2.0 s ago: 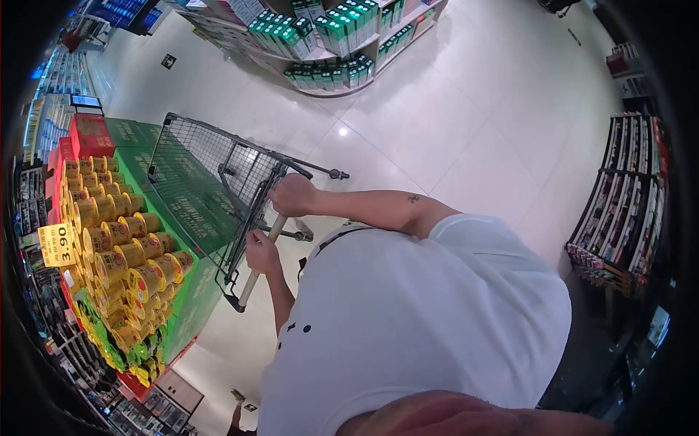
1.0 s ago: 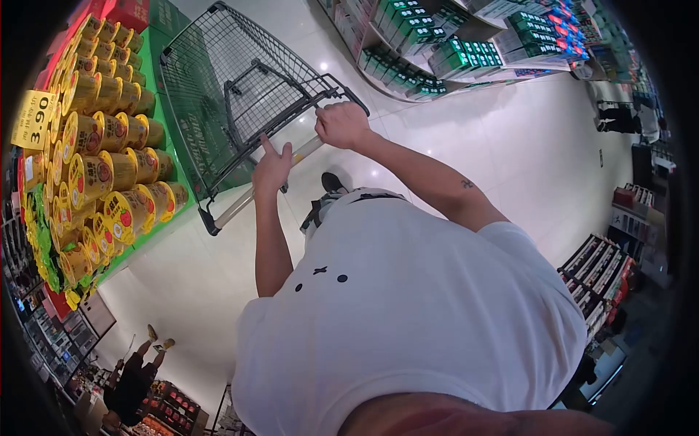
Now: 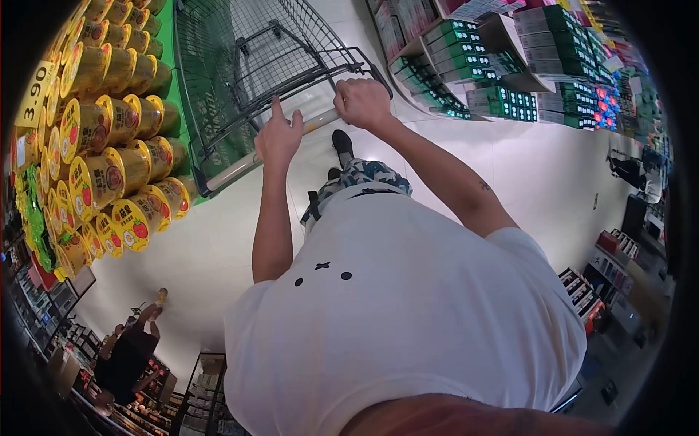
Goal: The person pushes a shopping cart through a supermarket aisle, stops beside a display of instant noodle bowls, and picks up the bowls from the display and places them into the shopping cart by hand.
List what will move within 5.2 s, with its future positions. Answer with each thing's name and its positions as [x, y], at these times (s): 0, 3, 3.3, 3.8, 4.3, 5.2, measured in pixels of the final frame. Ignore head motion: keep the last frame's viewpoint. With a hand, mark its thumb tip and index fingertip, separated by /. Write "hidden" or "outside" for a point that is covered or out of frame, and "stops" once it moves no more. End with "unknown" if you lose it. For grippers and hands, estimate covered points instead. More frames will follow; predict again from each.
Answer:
metal shopping cart: [268, 63] hidden [245, 64] [255, 18] [310, 2] [314, 15]

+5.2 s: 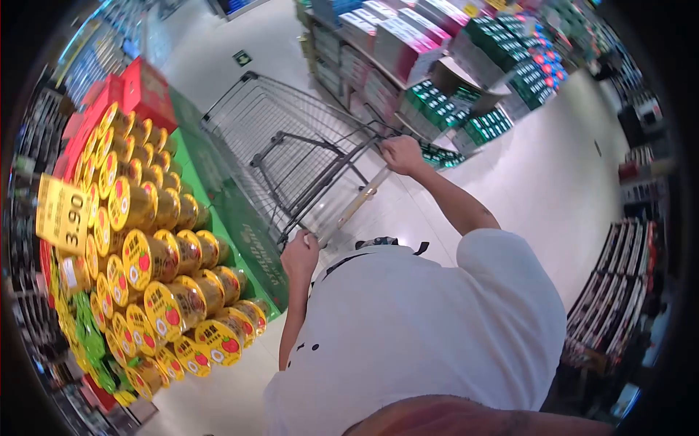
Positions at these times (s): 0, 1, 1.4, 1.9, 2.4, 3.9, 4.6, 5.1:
metal shopping cart: [297, 161] [297, 136] [307, 140] [329, 145] [341, 151] [308, 147] stops
yellow instant noodle bowl: [170, 307] [170, 307] [170, 307] [170, 307] [173, 303] [328, 170] [344, 180] [334, 197]
left hand: [310, 236]/[307, 235] [378, 221]/[364, 204] [336, 241]/[331, 224] [177, 309]/[152, 322] [175, 293]/[154, 316] [230, 331]/[203, 344] [235, 329]/[208, 344] [235, 328]/[208, 343]
right hand: [386, 152]/[391, 151] [372, 163]/[380, 159] [398, 155]/[407, 158] [421, 160]/[429, 154] [426, 168]/[433, 167] [332, 160]/[326, 156] [336, 182]/[341, 183] [327, 197]/[330, 200]

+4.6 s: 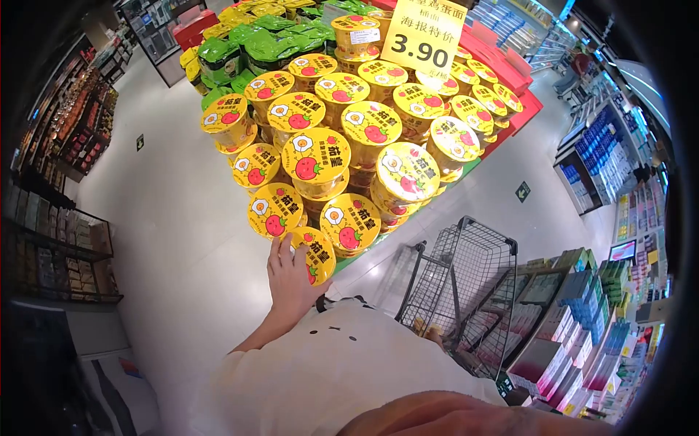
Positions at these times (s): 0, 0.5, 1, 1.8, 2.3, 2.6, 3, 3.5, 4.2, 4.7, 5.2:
yellow instant noodle bowl: [434, 335] [417, 325] [439, 341] [439, 341] [439, 341] [439, 341] [439, 341] [439, 341] [439, 341] [439, 341] hidden
yellow instant noodle bowl: [307, 256] [306, 261] [333, 268] [459, 316] [425, 331] hidden hidden hidden hidden hidden hidden
yellow instant noodle bowl: [351, 223] [351, 223] [351, 223] [356, 222] [357, 225] [401, 277] [446, 291] [438, 328] [437, 332] hidden hidden
yellow instant noodle bowl: [405, 177] [405, 177] [405, 177] [405, 177] [405, 177] [405, 177] [405, 177] [411, 174] [428, 256] [416, 284] [441, 302]
left hand: [327, 282]/[306, 249] [328, 282]/[310, 252] [348, 307]/[336, 267] [370, 244]/[355, 212] [375, 248]/[357, 218] [404, 300]/[403, 264] [439, 318]/[456, 291] [427, 200]/[414, 159] [424, 280]/[427, 242] [413, 306]/[417, 273] [426, 326]/[444, 299]
right hand: [431, 326]/[429, 328] [416, 317]/[412, 318] [462, 288]/[460, 284] [463, 315]/[465, 316] [419, 327]/[422, 331] [442, 307]/[445, 305] [456, 293]/[449, 282] [446, 325]/[457, 332] [442, 336]/[452, 335] [452, 318]/[464, 316] [451, 303]/[446, 293]

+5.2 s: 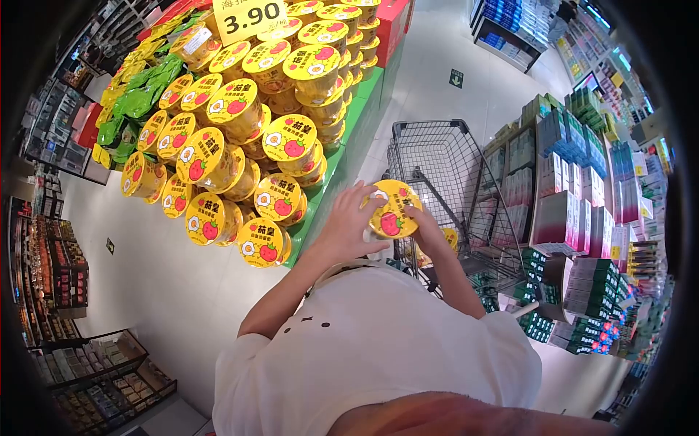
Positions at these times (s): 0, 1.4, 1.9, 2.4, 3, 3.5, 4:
yellow instant noodle bowl: [393, 210] [457, 243] [463, 236] stops
yellow instant noodle bowl: [206, 158] [203, 154] [315, 184] [432, 192] [440, 240] [447, 249] [445, 245]
yellow instant noodle bowl: [278, 198] [278, 198] [278, 198] [280, 197] [278, 196] [273, 195] [345, 212]
left hand: [383, 240]/[382, 204] [225, 151]/[193, 155] [336, 206]/[298, 178] [314, 201]/[286, 177] [300, 205]/[273, 179] [294, 208]/[266, 184] [352, 234]/[338, 196]
right hand: [408, 206]/[402, 200] [421, 247]/[426, 244] [398, 196]/[393, 184] [437, 199]/[440, 198] [429, 241]/[447, 233] [455, 252]/[462, 253] [402, 207]/[396, 199]

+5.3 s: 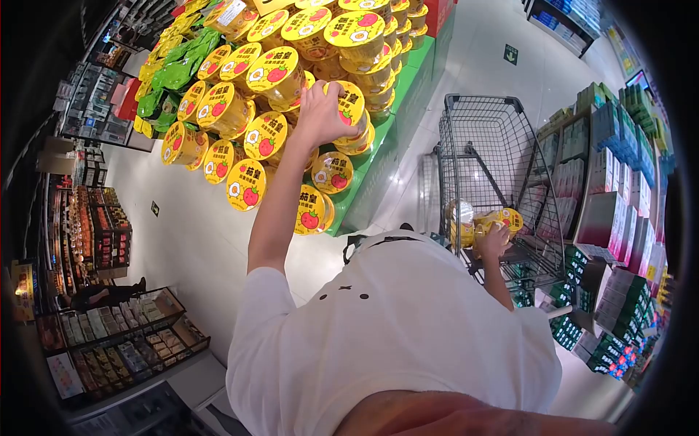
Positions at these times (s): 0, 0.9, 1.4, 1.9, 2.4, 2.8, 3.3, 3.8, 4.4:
yellow instant noodle bowl: [342, 107] [494, 181] [470, 206] [464, 203] hidden hidden hidden hidden hidden
yellow instant noodle bowl: [308, 209] [307, 207] [301, 204] [345, 208] [431, 192] [511, 217] [496, 226] hidden hidden
yellow instant noodle bowl: [249, 184] [249, 184] [249, 184] [249, 184] [249, 184] [252, 180] [248, 183] [352, 196] [416, 192]
left hand: [356, 129]/[340, 94] [340, 202]/[313, 183] [328, 213]/[294, 204] [363, 228]/[331, 202] [398, 212]/[385, 170] [274, 184]/[239, 179] [268, 188]/[235, 187] [366, 221]/[341, 191] [416, 220]/[407, 187]
right hand: [479, 237]/[497, 225] [497, 182]/[509, 181] [461, 210]/[474, 192] [468, 198]/[473, 191] [444, 193]/[443, 181] [509, 213]/[529, 205] [492, 213]/[504, 208] [477, 214]/[487, 207] [435, 194]/[435, 180]

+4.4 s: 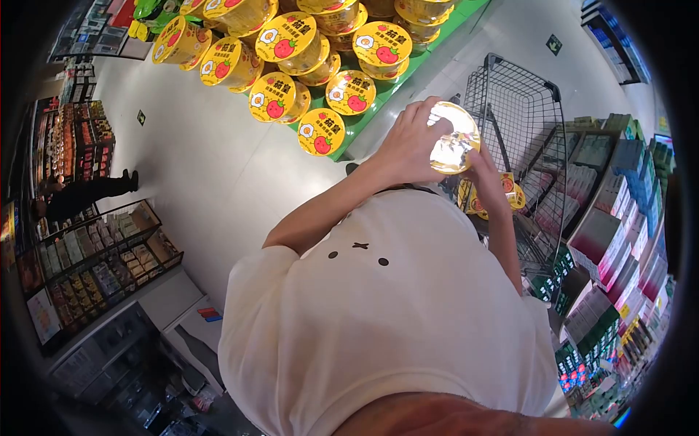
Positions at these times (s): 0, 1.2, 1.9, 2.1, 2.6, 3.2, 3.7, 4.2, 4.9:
yellow instant noodle bowl: [450, 138] [486, 151] [488, 137] [491, 141] stops
yellow instant noodle bowl: [321, 132] [323, 130] [410, 131] [431, 133] [500, 141] [523, 211] [526, 213] hidden hidden
yellow instant noodle bowl: [274, 98] [274, 98] [274, 98] [274, 98] [274, 98] [276, 93] [341, 113] [483, 136] [521, 210]
left hand: [444, 169]/[446, 130] [344, 142]/[315, 128] [417, 159]/[405, 124] [427, 161]/[425, 125] [408, 123]/[395, 92] [299, 99]/[260, 89] [350, 133]/[320, 100] [430, 122]/[425, 89] [369, 109]/[357, 76]
right hand: [470, 148]/[469, 133] [492, 148]/[506, 142] [483, 140]/[486, 135] [458, 141]/[459, 128] [515, 154]/[509, 147] [536, 212]/[529, 213] [527, 171]/[532, 169] [497, 147]/[497, 140] [512, 211]/[529, 218]

